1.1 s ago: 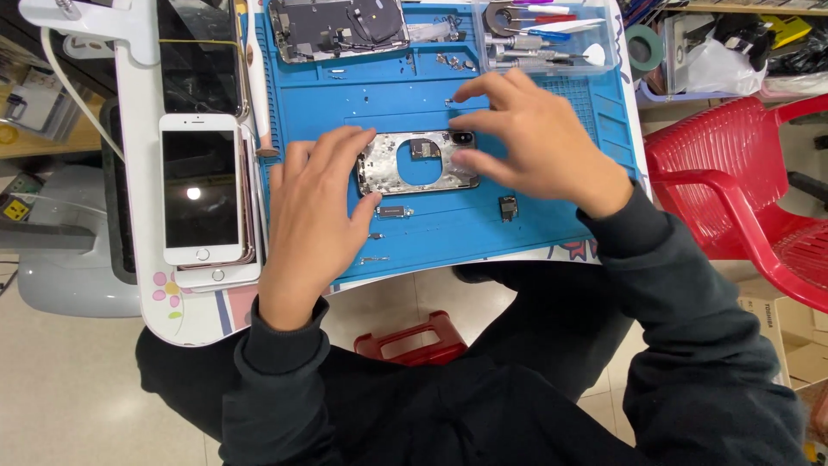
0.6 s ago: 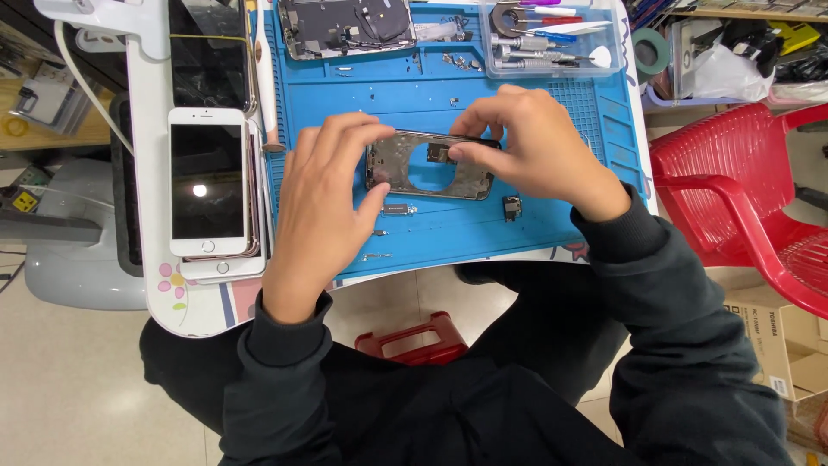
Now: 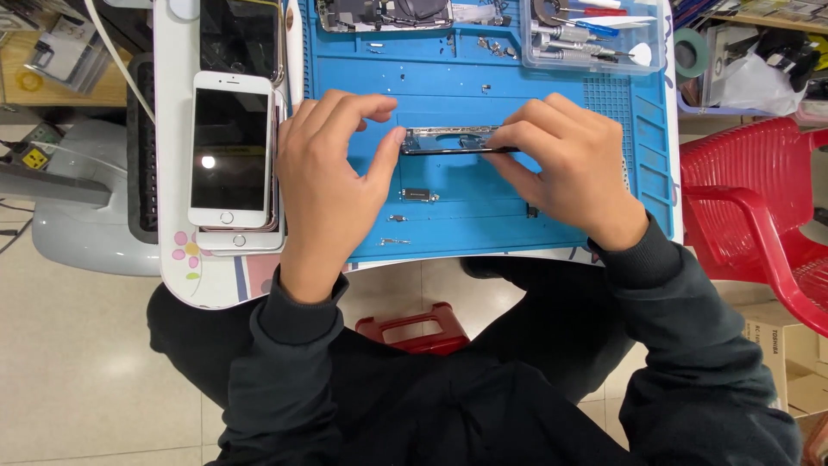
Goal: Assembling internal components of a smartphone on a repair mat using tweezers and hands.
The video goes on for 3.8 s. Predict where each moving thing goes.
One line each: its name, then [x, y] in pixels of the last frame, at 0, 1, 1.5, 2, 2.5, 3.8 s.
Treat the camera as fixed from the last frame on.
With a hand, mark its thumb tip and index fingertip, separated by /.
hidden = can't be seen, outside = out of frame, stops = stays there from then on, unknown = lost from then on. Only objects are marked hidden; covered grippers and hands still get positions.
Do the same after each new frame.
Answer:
left hand: [397, 129]/[393, 112] [414, 148]/[406, 122] [399, 167]/[416, 216] [522, 297]/[502, 331] [587, 355]/[539, 338] [519, 379]/[507, 352]
right hand: [482, 141]/[496, 145] [480, 172]/[474, 174] [675, 165]/[649, 205] [567, 225]/[534, 209] [601, 268]/[531, 314] [466, 327]/[455, 297]

